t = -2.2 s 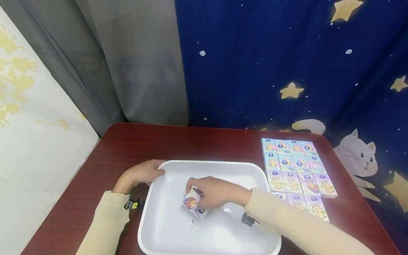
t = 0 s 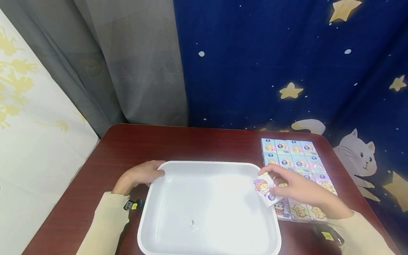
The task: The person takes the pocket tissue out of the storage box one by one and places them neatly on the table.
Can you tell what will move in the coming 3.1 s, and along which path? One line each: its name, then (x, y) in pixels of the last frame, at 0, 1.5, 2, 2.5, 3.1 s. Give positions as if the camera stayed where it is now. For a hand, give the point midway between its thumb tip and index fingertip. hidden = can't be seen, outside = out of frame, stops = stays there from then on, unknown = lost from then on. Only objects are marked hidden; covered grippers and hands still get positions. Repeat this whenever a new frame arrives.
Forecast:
purple cartoon pocket tissue pack: (266, 189) (331, 207) (340, 204) (344, 215) (335, 212)
right hand: (260, 183) (322, 198) (339, 199) (335, 208) (335, 208)

